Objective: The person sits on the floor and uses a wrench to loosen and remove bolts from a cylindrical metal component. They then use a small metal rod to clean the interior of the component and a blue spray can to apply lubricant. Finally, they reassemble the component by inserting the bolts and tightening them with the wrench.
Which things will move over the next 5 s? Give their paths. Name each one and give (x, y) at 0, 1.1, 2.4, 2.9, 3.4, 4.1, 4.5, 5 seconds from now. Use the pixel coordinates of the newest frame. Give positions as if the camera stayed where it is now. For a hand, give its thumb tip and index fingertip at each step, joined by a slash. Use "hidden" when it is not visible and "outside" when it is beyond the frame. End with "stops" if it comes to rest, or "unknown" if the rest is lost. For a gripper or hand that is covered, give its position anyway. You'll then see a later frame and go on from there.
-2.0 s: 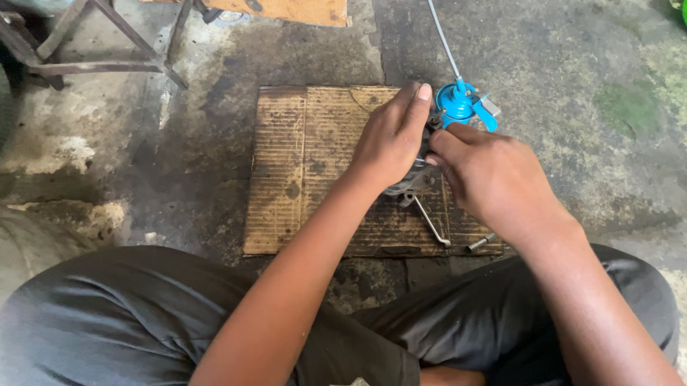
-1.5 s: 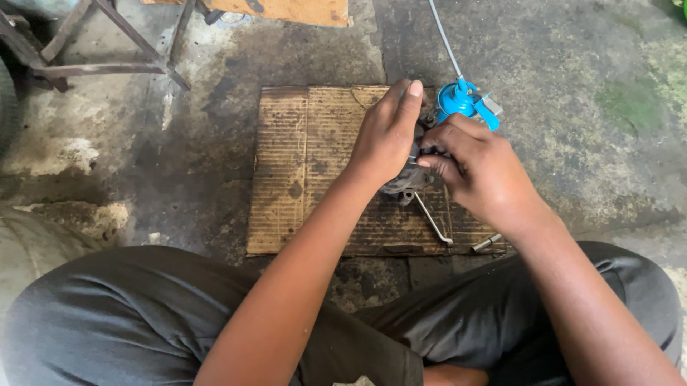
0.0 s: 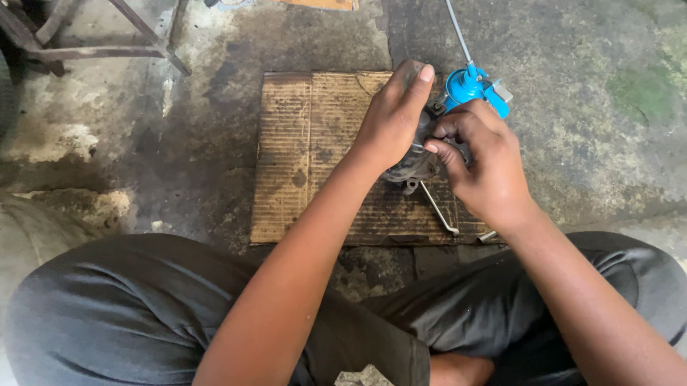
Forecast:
grey cylindrical metal motor: (414, 155) (411, 149) (415, 150) (411, 151) (413, 151) (415, 146) stops
left hand: (425, 70)/(427, 77) (420, 66)/(419, 69) (416, 61)/(421, 76) (416, 63)/(421, 77) (424, 64)/(422, 83) (420, 59)/(424, 81) (416, 55)/(424, 80) (418, 53)/(422, 78)
right hand: (429, 146)/(441, 132) (432, 134)/(428, 127) (428, 150)/(428, 130) (422, 141)/(432, 130) (420, 142)/(437, 126) (422, 135)/(435, 123) (432, 131)/(427, 121) (429, 128)/(428, 120)

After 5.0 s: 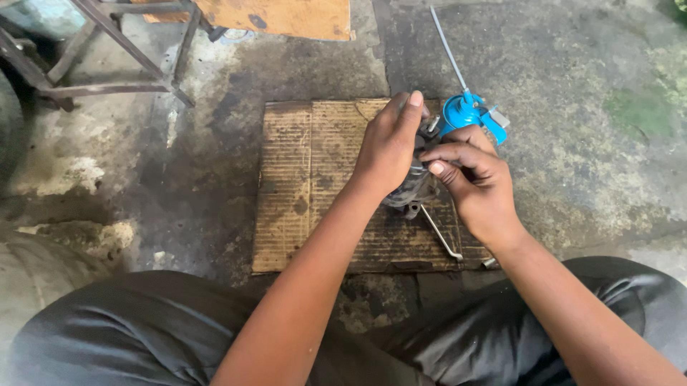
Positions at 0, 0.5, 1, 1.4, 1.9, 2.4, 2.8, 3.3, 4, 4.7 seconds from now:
left hand: (414, 92)/(420, 113) (418, 92)/(423, 109) (418, 93)/(422, 110) (412, 92)/(424, 108) (410, 93)/(424, 109) (407, 89)/(426, 107) (407, 88)/(425, 104) (412, 88)/(430, 101) (411, 89)/(427, 103) (410, 88)/(423, 94)

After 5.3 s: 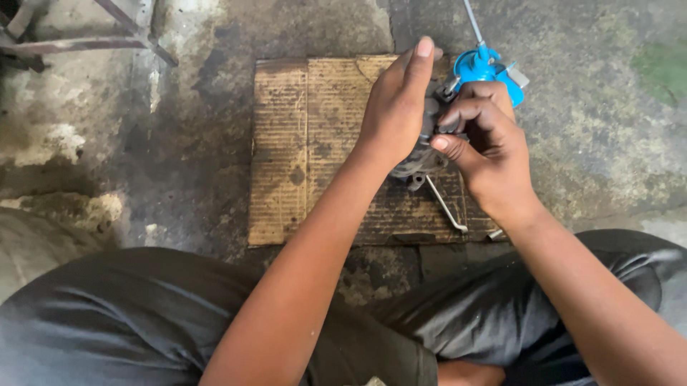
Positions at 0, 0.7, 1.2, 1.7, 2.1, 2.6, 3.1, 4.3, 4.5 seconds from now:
left hand: (420, 46)/(436, 53) (420, 46)/(436, 54) (414, 50)/(437, 57) (410, 52)/(438, 54) (410, 56)/(437, 66) (413, 54)/(435, 65) (426, 57)/(442, 74) (409, 51)/(427, 64) (420, 52)/(431, 67)
right hand: (430, 144)/(442, 123) (431, 135)/(441, 124) (428, 135)/(441, 124) (426, 146)/(446, 128) (435, 145)/(440, 131) (434, 154)/(446, 129) (452, 150)/(448, 134) (432, 147)/(445, 122) (439, 144)/(447, 127)

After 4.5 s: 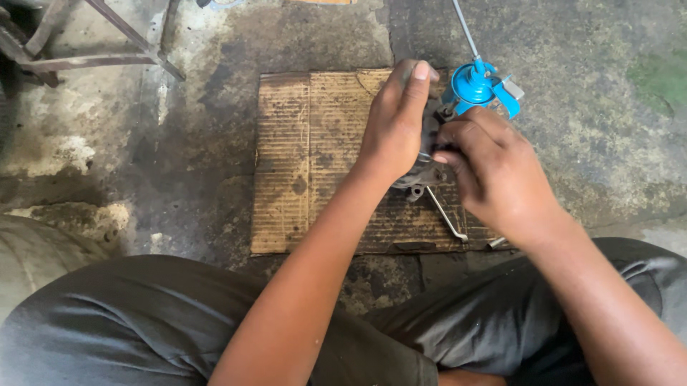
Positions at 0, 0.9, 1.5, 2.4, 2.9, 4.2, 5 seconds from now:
grey cylindrical metal motor: (423, 155) (430, 147) (440, 156) (446, 156) (431, 160) (429, 172) (442, 155)
left hand: (418, 67)/(430, 80) (394, 70)/(421, 73) (418, 76)/(433, 81) (444, 72)/(437, 70) (440, 73)/(450, 81) (456, 85)/(440, 116) (419, 74)/(430, 120)
right hand: (438, 156)/(445, 139) (445, 134)/(479, 151) (450, 149)/(474, 149) (458, 134)/(481, 141) (444, 163)/(459, 152) (446, 161)/(464, 151) (458, 139)/(487, 147)

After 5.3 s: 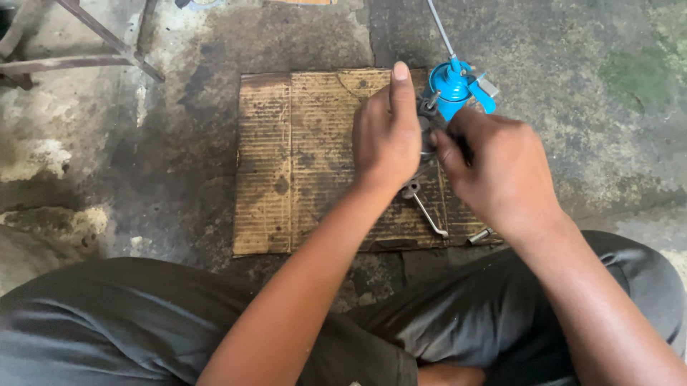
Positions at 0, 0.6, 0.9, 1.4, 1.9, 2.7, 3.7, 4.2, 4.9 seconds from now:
grey cylindrical metal motor: (424, 148) (391, 149) (418, 147) (409, 151) (419, 150) (401, 151) (432, 143) (400, 151) (418, 150)
left hand: (400, 68)/(412, 111) (403, 61)/(421, 117) (392, 68)/(409, 112) (398, 78)/(412, 111) (401, 66)/(408, 110) (405, 68)/(421, 113) (406, 72)/(412, 102) (414, 72)/(421, 112) (420, 68)/(422, 103)
right hand: (436, 140)/(454, 139) (409, 188)/(396, 165) (434, 132)/(460, 139) (419, 155)/(447, 157) (427, 159)/(452, 146) (425, 179)/(419, 160) (449, 126)/(472, 134) (428, 178)/(420, 156) (433, 148)/(456, 151)

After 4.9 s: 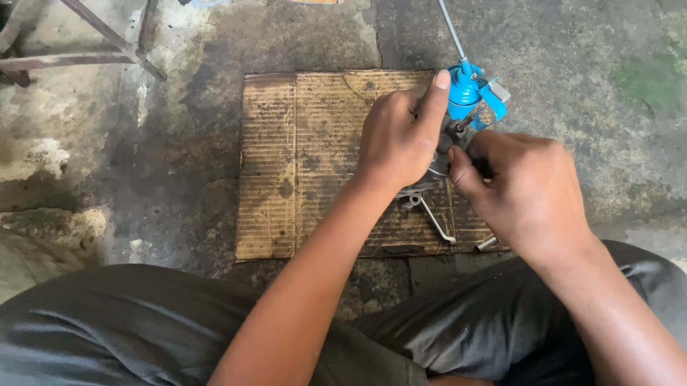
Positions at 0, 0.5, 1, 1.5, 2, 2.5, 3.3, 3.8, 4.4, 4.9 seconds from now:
grey cylindrical metal motor: (436, 159) (434, 165) (412, 154) (410, 151) (411, 155) (412, 156) (411, 152) (401, 150) (397, 155) (402, 157)
long dark bolt: hidden (463, 166) (540, 148) (488, 181) (481, 183) (476, 176) stops
short metal socket wrench: (487, 243) (487, 243) (487, 243) (487, 243) (487, 243) (487, 243) (487, 243) (497, 259) (461, 244) (466, 246)
left hand: (444, 74)/(440, 109) (442, 79)/(431, 117) (411, 73)/(400, 121) (406, 71)/(392, 119) (405, 70)/(395, 120) (405, 71)/(393, 120) (385, 67)/(391, 113) (356, 65)/(398, 99) (348, 69)/(403, 94) (425, 136)/(417, 85)
right hand: (453, 158)/(476, 161) (492, 146)/(497, 143) (572, 117)/(565, 110) (488, 154)/(490, 155) (497, 172)/(499, 175) (480, 172)/(488, 170) (502, 231)/(527, 241) (482, 235)/(493, 225) (446, 228)/(450, 214) (386, 188)/(397, 133)

